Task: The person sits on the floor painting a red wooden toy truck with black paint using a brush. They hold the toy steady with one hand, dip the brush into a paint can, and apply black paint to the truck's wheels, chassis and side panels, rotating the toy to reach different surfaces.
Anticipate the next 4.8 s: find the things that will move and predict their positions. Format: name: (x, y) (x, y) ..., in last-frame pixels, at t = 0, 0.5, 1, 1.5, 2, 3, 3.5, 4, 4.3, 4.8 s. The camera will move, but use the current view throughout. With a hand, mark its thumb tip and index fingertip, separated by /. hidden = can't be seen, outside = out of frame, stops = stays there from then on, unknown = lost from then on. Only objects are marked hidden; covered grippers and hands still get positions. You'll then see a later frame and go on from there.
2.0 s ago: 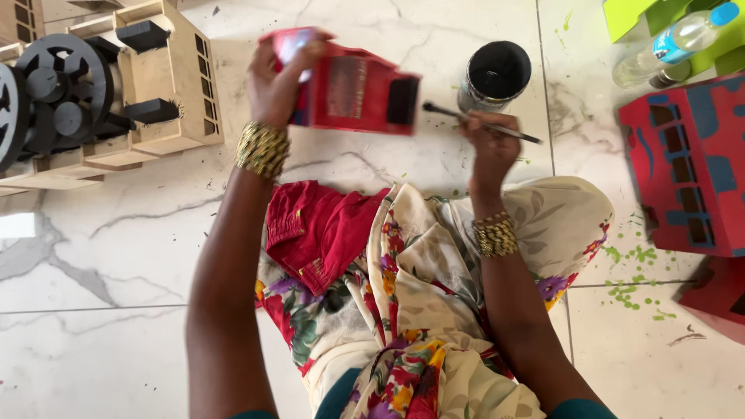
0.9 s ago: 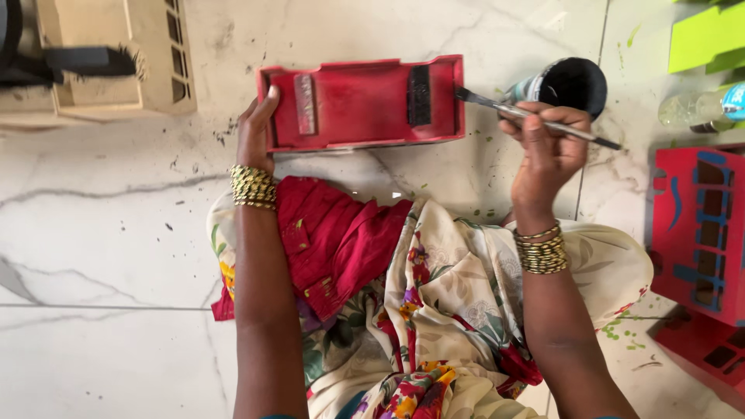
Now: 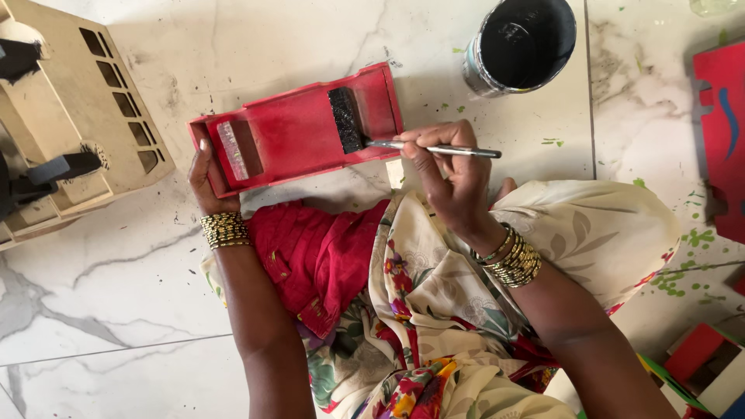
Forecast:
red wooden toy truck: (298, 130) (299, 130) (301, 128) (300, 128) (301, 128) (300, 140) (300, 141) (298, 151) (299, 143) (299, 145)
thin paintbrush: (431, 148) (587, 59) (550, 43) (570, 57) (565, 94) (556, 129) (553, 131) (551, 124) (549, 127) (548, 130)
left hand: (202, 144)/(211, 127) (203, 143)/(214, 131) (204, 139)/(218, 129) (205, 139)/(218, 129) (172, 150)/(213, 130) (169, 173)/(215, 148) (197, 161)/(227, 142) (206, 197)/(200, 155) (203, 187)/(204, 150) (192, 190)/(201, 152)
right hand: (411, 148)/(423, 139) (559, 58)/(580, 56) (531, 40)/(544, 41) (558, 49)/(569, 53) (561, 90)/(569, 92) (557, 120)/(576, 118) (562, 124)/(571, 120) (559, 118)/(568, 114) stops

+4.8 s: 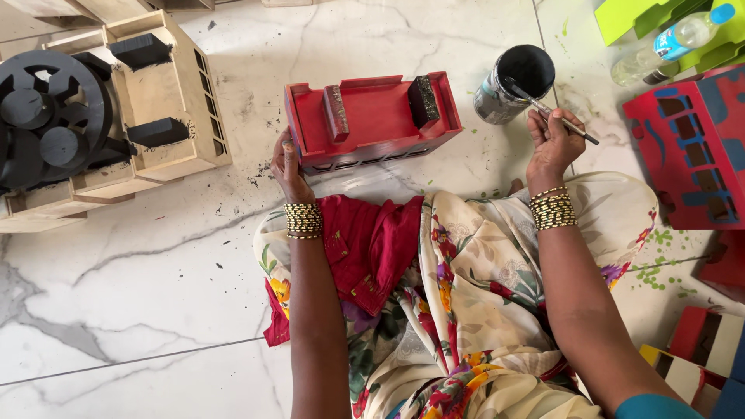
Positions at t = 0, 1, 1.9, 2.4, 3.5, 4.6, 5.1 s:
red wooden toy truck: (372, 120) (363, 130) (361, 115) (385, 126) (384, 131) stops
thin paintbrush: (552, 113) (556, 107) (581, 108) (529, 82) (479, 83) (471, 83) (479, 85)
left hand: (287, 141)/(290, 124) (287, 136)/(292, 132) (271, 139)/(270, 147) (322, 139)/(331, 146) (344, 136)/(355, 149) stops
right hand: (558, 104)/(561, 105) (560, 101)/(568, 101) (586, 104)/(583, 100) (528, 81)/(533, 77) (469, 81)/(474, 77) (461, 82)/(465, 80) (467, 83)/(472, 81)

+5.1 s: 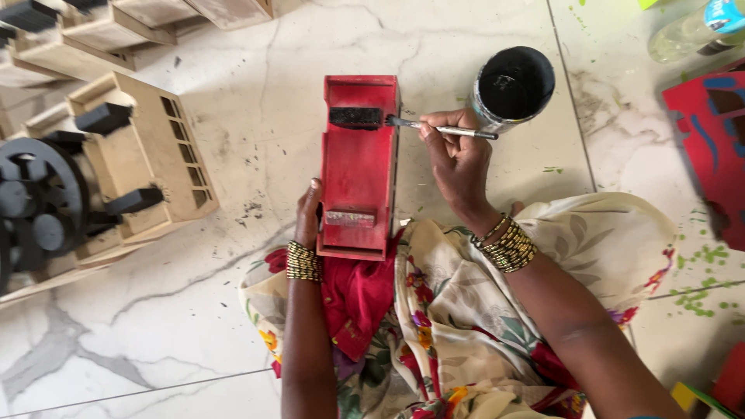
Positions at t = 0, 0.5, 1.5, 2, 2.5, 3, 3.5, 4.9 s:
red wooden toy truck: (359, 168) (357, 168) (359, 166) (355, 166) (336, 157) (319, 181) (320, 174) (318, 174)
thin paintbrush: (441, 128) (436, 125) (423, 113) (482, 110) (561, 114) (528, 143) (415, 158) (393, 204)
left hand: (313, 182)/(331, 178) (313, 181)/(331, 178) (314, 181)/(333, 177) (330, 186)/(330, 173) (383, 176)/(297, 128) (324, 152)/(294, 116) (327, 148)/(320, 130) (328, 148)/(319, 131)
right hand: (426, 127)/(432, 124) (424, 121)/(430, 118) (410, 112)/(416, 112) (464, 106)/(472, 104) (548, 111)/(566, 105) (518, 143)/(529, 138) (409, 160)/(411, 157) (390, 201)/(389, 203)

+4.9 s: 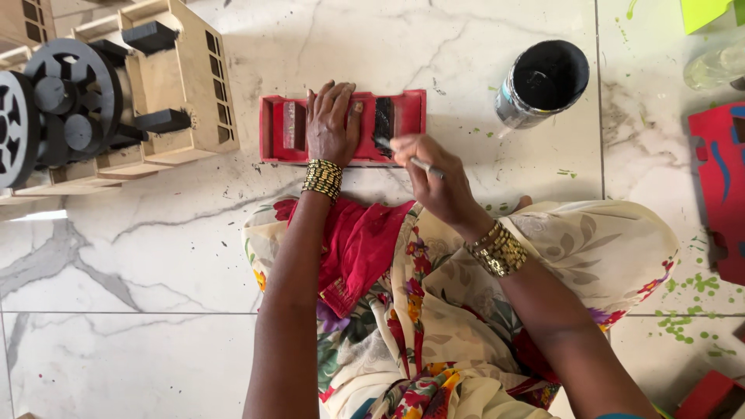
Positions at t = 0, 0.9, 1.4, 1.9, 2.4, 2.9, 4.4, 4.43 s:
thin paintbrush: (411, 159) (442, 112) (439, 131) (434, 144) (451, 140) (439, 146) (465, 129) (464, 130)
right hand: (408, 156)/(407, 157) (430, 106)/(437, 108) (427, 126)/(434, 126) (427, 141)/(431, 140) (434, 138)/(440, 136) (428, 142)/(434, 139) (452, 134)/(463, 130) (451, 132)/(463, 128)

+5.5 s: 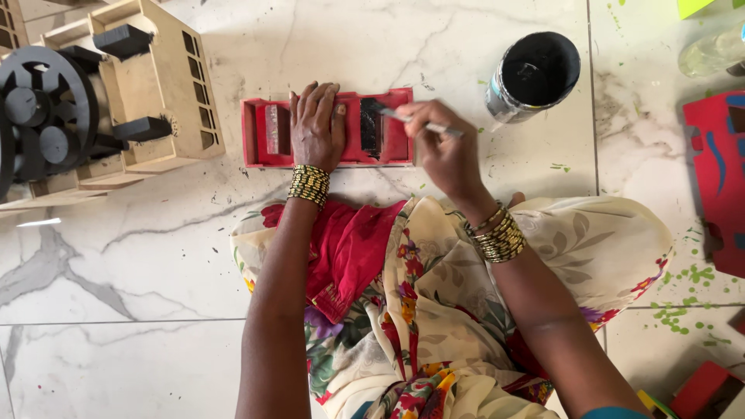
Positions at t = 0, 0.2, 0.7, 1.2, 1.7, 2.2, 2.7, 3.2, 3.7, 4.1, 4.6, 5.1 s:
red wooden toy truck: (328, 128) (328, 128) (329, 127) (329, 127) (330, 128) (328, 128) (324, 134) (336, 128) (355, 132) (332, 126) (336, 98) (352, 86)
thin paintbrush: (414, 120) (430, 106) (427, 110) (435, 131) (443, 130) (428, 130) (445, 147) (423, 177) (441, 162) (518, 193) (557, 143) (590, 76)
left hand: (338, 108)/(335, 86) (340, 107)/(335, 86) (341, 107)/(336, 85) (340, 106)/(336, 85) (341, 106)/(336, 85) (342, 106)/(335, 85) (324, 112)/(322, 89) (227, 142)/(236, 134) (254, 127)/(271, 113) (246, 144)/(262, 126) (288, 167)/(308, 150) (289, 163)/(319, 143)
right hand: (416, 115)/(415, 127) (420, 103)/(421, 110) (414, 106)/(422, 107) (422, 129)/(430, 126) (430, 126)/(439, 124) (415, 128)/(424, 128) (433, 146)/(445, 144) (415, 176)/(425, 176) (429, 158)/(450, 159) (490, 177)/(519, 182) (540, 135)/(565, 133) (581, 71)/(599, 74)

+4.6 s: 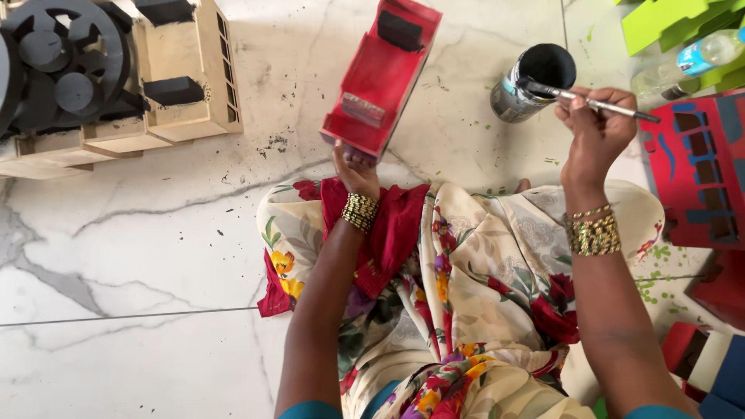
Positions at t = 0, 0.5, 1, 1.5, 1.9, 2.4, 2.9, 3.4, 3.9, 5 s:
red wooden toy truck: (382, 77) (392, 71) (402, 71) (404, 66) (401, 83) (403, 87) (405, 88) (408, 84) stops
thin paintbrush: (591, 102) (595, 70) (565, 55) (593, 64) (592, 99) (473, 90) (419, 113) (415, 107) (423, 111) (424, 89)
left hand: (329, 137)/(344, 126) (327, 135)/(353, 121) (341, 137)/(371, 127) (345, 133)/(372, 124) (340, 141)/(368, 135) (332, 108)/(349, 112) (343, 105)/(360, 111) (345, 105)/(360, 107) (344, 104)/(362, 111) (343, 105)/(368, 112)
right hand: (578, 96)/(598, 95) (587, 67)/(602, 68) (551, 59)/(561, 54) (582, 61)/(597, 60) (605, 97)/(604, 98) (459, 93)/(475, 84) (419, 116)/(424, 113) (416, 110)/(420, 109) (420, 113)/(427, 110) (412, 94)/(420, 89)

